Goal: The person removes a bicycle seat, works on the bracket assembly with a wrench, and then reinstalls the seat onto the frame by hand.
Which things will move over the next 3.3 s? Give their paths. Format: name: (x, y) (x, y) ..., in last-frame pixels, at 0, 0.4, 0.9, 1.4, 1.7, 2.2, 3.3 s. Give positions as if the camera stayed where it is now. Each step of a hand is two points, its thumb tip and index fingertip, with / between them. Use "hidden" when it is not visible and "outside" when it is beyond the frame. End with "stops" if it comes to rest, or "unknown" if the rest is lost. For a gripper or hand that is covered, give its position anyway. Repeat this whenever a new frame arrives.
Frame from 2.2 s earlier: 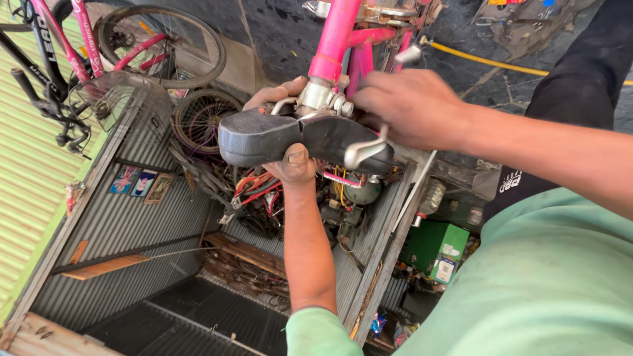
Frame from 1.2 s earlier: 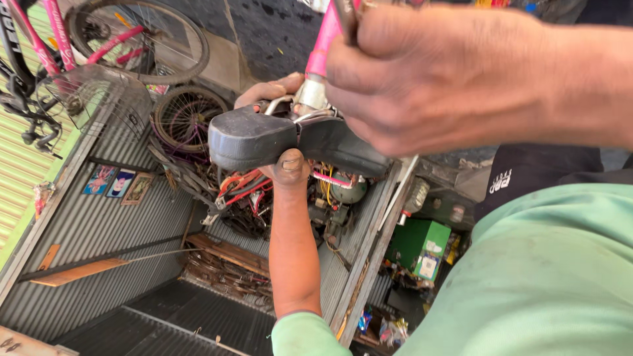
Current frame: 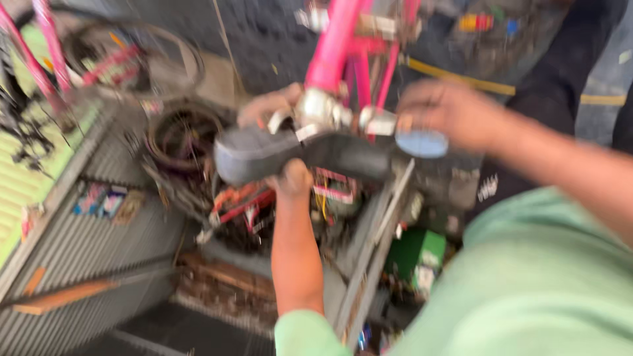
black bicycle saddle: (300, 154) (303, 157) (310, 159) (312, 153) (318, 143) (313, 145) (314, 134)
silver offset ring wrench: (420, 111) (407, 73) (414, 90) (380, 113) (379, 132) (470, 62) (456, 68)
left hand: (293, 163)/(268, 96) (298, 170)/(276, 104) (304, 173)/(274, 104) (304, 172)/(283, 108) (318, 149)/(295, 97) (309, 150)/(286, 94) (308, 129)/(292, 85)
right hand: (401, 129)/(402, 126) (408, 90)/(408, 65) (389, 116)/(388, 101) (375, 122)/(362, 116) (373, 142)/(359, 126) (420, 107)/(430, 92) (425, 109)/(433, 85)

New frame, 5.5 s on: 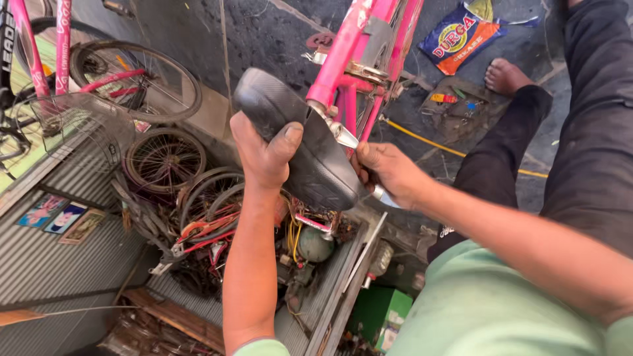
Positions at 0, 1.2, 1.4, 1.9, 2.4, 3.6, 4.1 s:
silver offset ring wrench: (368, 163) (376, 104) (353, 99) (373, 125) (366, 119) (366, 84) (378, 110)
right hand: (359, 143)/(353, 158) (384, 129)/(386, 99) (373, 103)/(368, 84) (363, 143)/(369, 129) (375, 115)/(373, 132) (379, 107)/(361, 62) (377, 134)/(380, 120)

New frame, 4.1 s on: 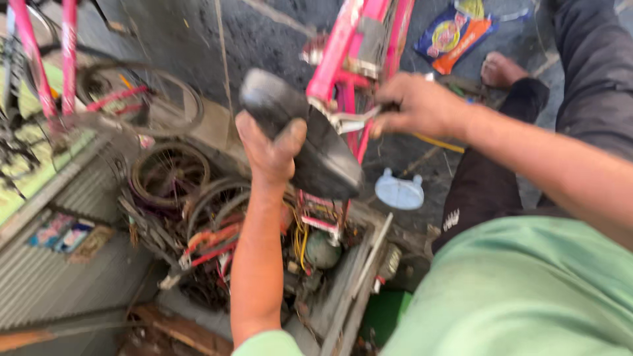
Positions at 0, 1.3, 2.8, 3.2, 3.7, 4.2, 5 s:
black bicycle saddle: (303, 133) (302, 128) (299, 116) (302, 118) (301, 116) (299, 124) (303, 133)
silver offset ring wrench: (379, 109) (368, 141) (360, 64) (370, 112) (391, 119) (362, 76) (369, 112)
left hand: (303, 122)/(292, 105) (304, 113)/(294, 96) (302, 111)/(292, 96) (299, 100)/(284, 80) (297, 106)/(289, 85) (298, 115)/(286, 98) (302, 120)/(286, 100)
right hand: (378, 132)/(381, 118) (360, 133)/(357, 131) (361, 95)/(348, 36) (363, 116)/(367, 101) (382, 120)/(402, 128) (369, 101)/(359, 42) (368, 119)/(375, 112)

